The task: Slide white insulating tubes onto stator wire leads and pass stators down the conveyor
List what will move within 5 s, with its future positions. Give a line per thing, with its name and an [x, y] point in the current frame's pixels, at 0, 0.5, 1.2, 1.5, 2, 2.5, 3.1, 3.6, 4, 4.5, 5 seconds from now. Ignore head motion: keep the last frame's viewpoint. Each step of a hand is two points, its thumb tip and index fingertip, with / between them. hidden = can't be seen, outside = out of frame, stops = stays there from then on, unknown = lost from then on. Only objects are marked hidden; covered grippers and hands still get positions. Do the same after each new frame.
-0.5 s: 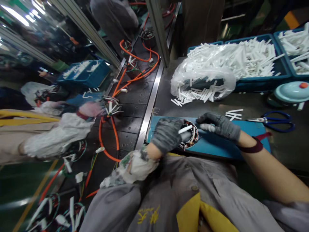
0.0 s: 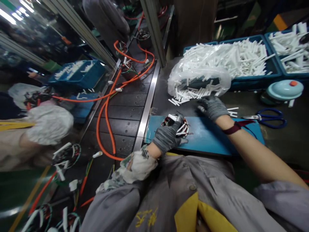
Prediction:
left hand: [183, 142]/[180, 118] [176, 139]/[177, 131] [172, 138]/[178, 128] [175, 138]/[179, 127] [171, 136]/[177, 129] [173, 140]/[180, 132] [175, 138]/[179, 130] [176, 139]/[180, 133] [176, 143]/[172, 129] [173, 141]/[170, 132] [173, 140]/[170, 131]
right hand: [196, 106]/[195, 103] [193, 101]/[193, 100] [195, 123]/[190, 119] [188, 123]/[182, 120] [186, 125]/[186, 129] [183, 129]/[185, 127] [181, 126]/[187, 129] [181, 127]/[180, 127] [197, 121]/[193, 114] [187, 139]/[186, 137] [189, 148]/[188, 149]

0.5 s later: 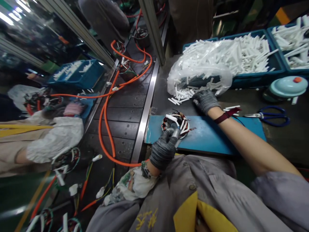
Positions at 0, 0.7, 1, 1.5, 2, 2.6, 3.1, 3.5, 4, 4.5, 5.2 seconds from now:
left hand: [177, 139]/[177, 131] [173, 138]/[178, 128] [176, 138]/[180, 127] [171, 136]/[178, 129] [174, 140]/[181, 132] [176, 138]/[180, 129] [177, 139]/[180, 132] [177, 143]/[172, 129] [174, 140]/[171, 131] [174, 140]/[170, 131] [176, 137]/[177, 134]
right hand: [193, 100]/[194, 98] [196, 122]/[191, 119] [189, 122]/[183, 119] [187, 125]/[187, 129] [184, 129]/[186, 127] [181, 126]/[188, 129] [181, 126]/[181, 127] [198, 120]/[194, 113] [188, 139]/[187, 137] [190, 148]/[189, 149] [188, 151]/[183, 151]

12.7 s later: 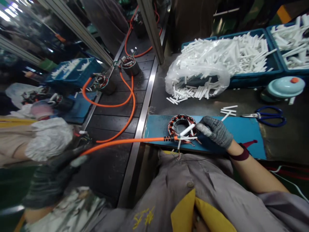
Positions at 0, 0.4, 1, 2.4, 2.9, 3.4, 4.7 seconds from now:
stator with orange cable: [182, 130] [182, 133] [183, 134] [184, 136] [180, 136] [178, 123] [175, 123]
right hand: [197, 124]/[199, 130] [198, 132]/[201, 136] [190, 132]/[181, 126] [193, 136]/[191, 132] [191, 142]/[195, 135] [203, 103]/[205, 101] [203, 123]/[199, 121]

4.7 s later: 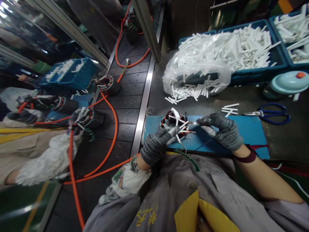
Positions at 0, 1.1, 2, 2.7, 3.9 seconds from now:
white insulating tube: [197, 122] [196, 127] [186, 131] [192, 122] [193, 123]
left hand: [171, 137]/[178, 129] [173, 137]/[177, 129] [173, 138]/[178, 130] [178, 140]/[181, 127] [178, 139]/[176, 131]
right hand: [203, 125]/[199, 122] [192, 130]/[190, 126] [188, 127]/[193, 138] [194, 104]/[195, 104] [190, 136]/[186, 134]

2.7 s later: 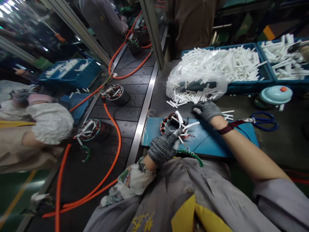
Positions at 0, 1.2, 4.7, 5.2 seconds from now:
stator with orange cable: [117, 95] [117, 95] hidden [148, 127]
left hand: [178, 141]/[182, 129] [179, 141]/[177, 133] unknown
right hand: [194, 109]/[194, 109] [190, 137]/[186, 136] [208, 138]/[206, 137] [206, 136]/[204, 136]

